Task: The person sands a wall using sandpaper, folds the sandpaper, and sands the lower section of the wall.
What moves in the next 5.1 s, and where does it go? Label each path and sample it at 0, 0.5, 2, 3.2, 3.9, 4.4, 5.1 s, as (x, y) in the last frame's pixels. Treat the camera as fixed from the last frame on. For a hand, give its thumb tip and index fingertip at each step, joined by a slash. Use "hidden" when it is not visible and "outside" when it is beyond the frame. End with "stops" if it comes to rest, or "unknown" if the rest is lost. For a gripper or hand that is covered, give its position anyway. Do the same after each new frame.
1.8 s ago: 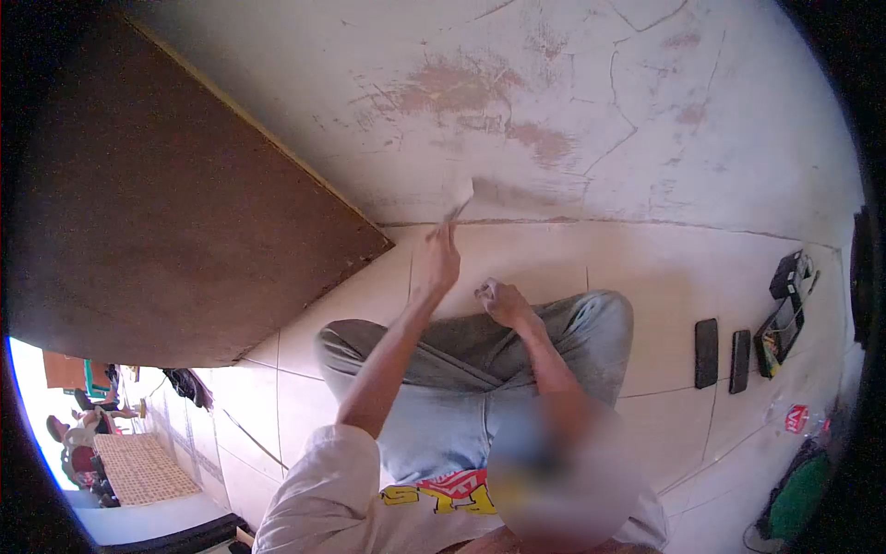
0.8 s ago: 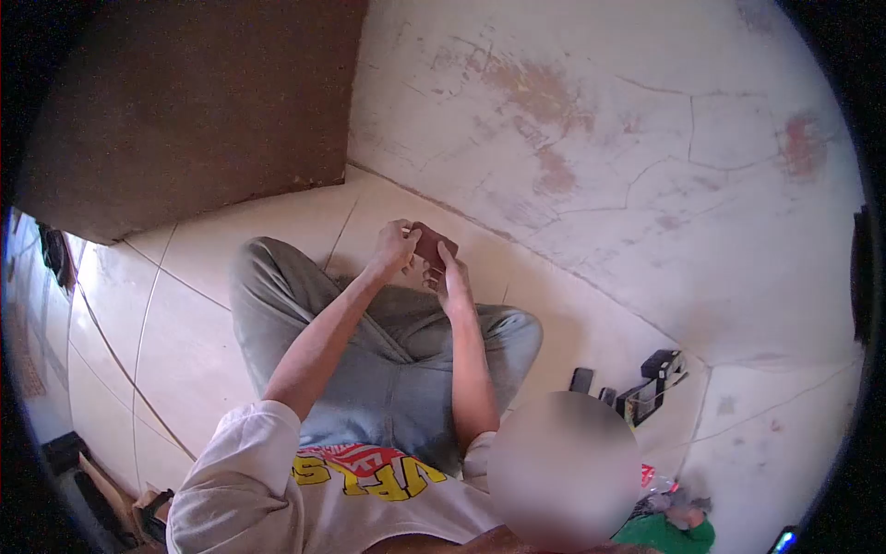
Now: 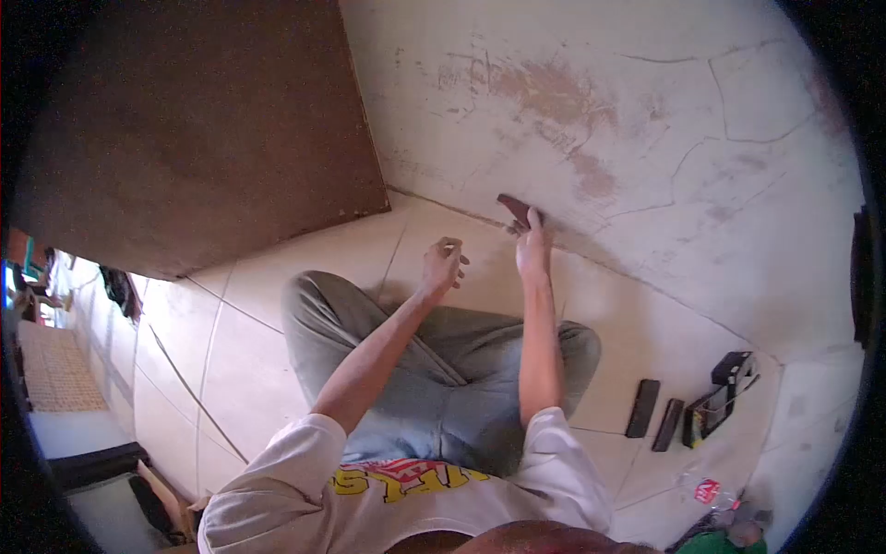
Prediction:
folded reddish-brown sandpaper: (521, 212) (537, 208) (530, 225) (541, 222) (531, 194) (521, 227) (534, 202)
left hand: (458, 245)/(461, 242) (463, 255)/(466, 249) (461, 258)/(464, 250) (463, 266)/(467, 251) (457, 256)/(461, 246) stops
right hand: (531, 204)/(525, 202) (544, 210)/(535, 213) (547, 215)/(542, 218) (556, 214)/(553, 213) (546, 190)/(541, 190) (534, 220)/(531, 221) (548, 195)/(543, 199)

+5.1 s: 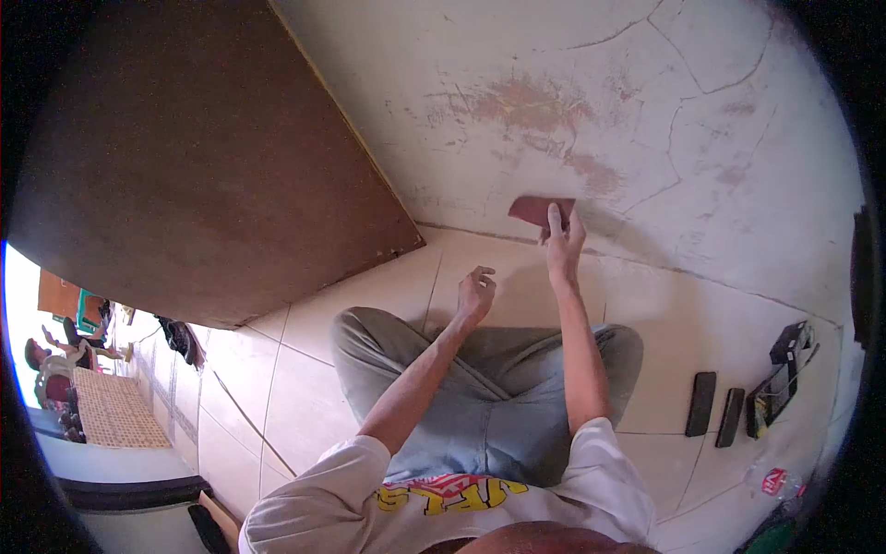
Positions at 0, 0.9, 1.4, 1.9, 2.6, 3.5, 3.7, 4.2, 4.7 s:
folded reddish-brown sandpaper: (543, 212) (543, 221) (548, 214) (550, 217) (542, 250) (553, 241) (551, 217) (550, 224) (551, 243)
right hand: (554, 202)/(552, 207) (555, 215)/(550, 219) (560, 206)/(557, 207) (560, 208)/(560, 208) (553, 235)/(549, 238) (562, 227)/(559, 231) (561, 209)/(560, 208) (564, 214)/(561, 213) (561, 231)/(558, 233)

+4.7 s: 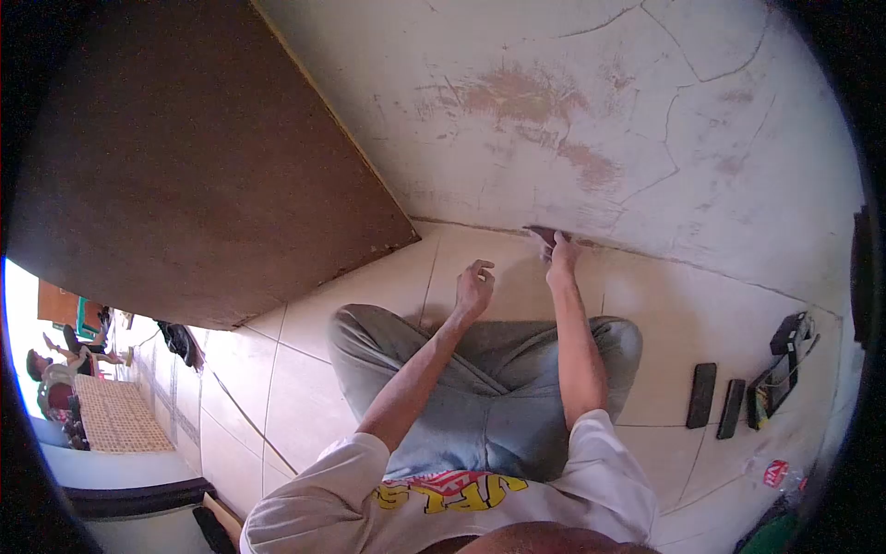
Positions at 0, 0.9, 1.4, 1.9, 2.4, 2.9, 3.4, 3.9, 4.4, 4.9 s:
folded reddish-brown sandpaper: (547, 235) (537, 224) (535, 242) (541, 215) (542, 235) (541, 221) (544, 213) (540, 197) (536, 203) (538, 224)
right hand: (557, 223)/(554, 225) (547, 221)/(541, 229) (544, 237)/(542, 239) (553, 204)/(550, 206) (553, 216)/(549, 224) (554, 207)/(551, 215) (558, 201)/(553, 205) (555, 190)/(549, 198) (552, 192)/(546, 201) (551, 209)/(550, 215)

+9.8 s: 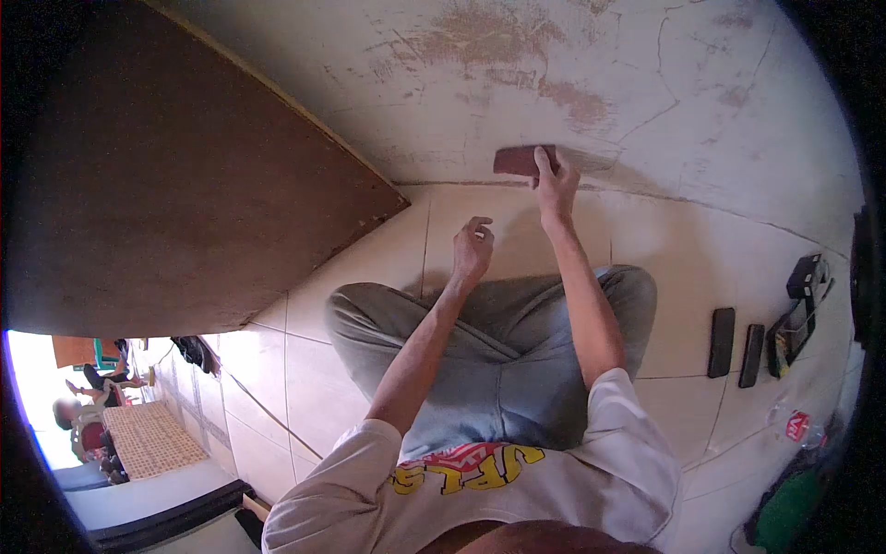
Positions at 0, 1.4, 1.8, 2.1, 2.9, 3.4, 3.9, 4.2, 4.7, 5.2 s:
folded reddish-brown sandpaper: (526, 161) (524, 164) (525, 170) (528, 172) (524, 166) (526, 177) (520, 163) (522, 163) (530, 180) (521, 162)

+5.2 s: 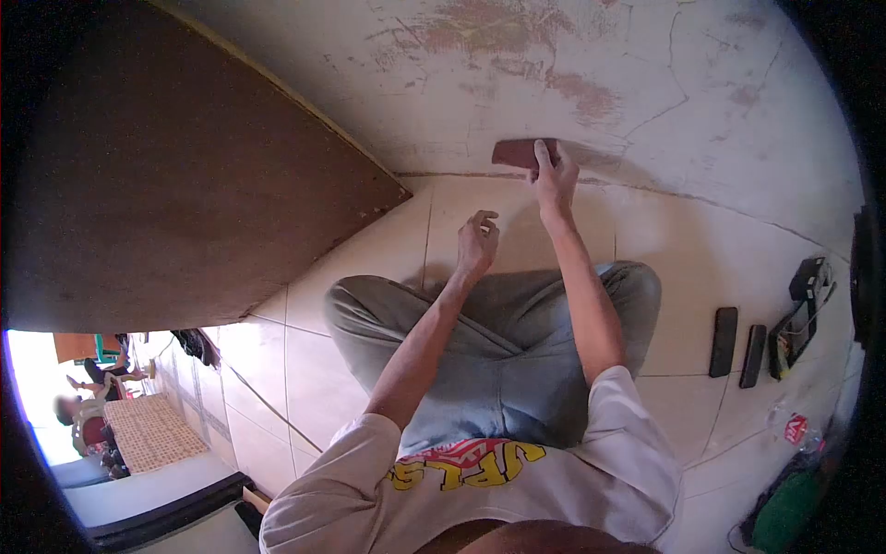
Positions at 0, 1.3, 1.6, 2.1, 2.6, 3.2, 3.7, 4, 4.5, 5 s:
folded reddish-brown sandpaper: (526, 154) (528, 152) (531, 156) (533, 171) (523, 154) (525, 157) (530, 170) (533, 164) (526, 162) (527, 169)

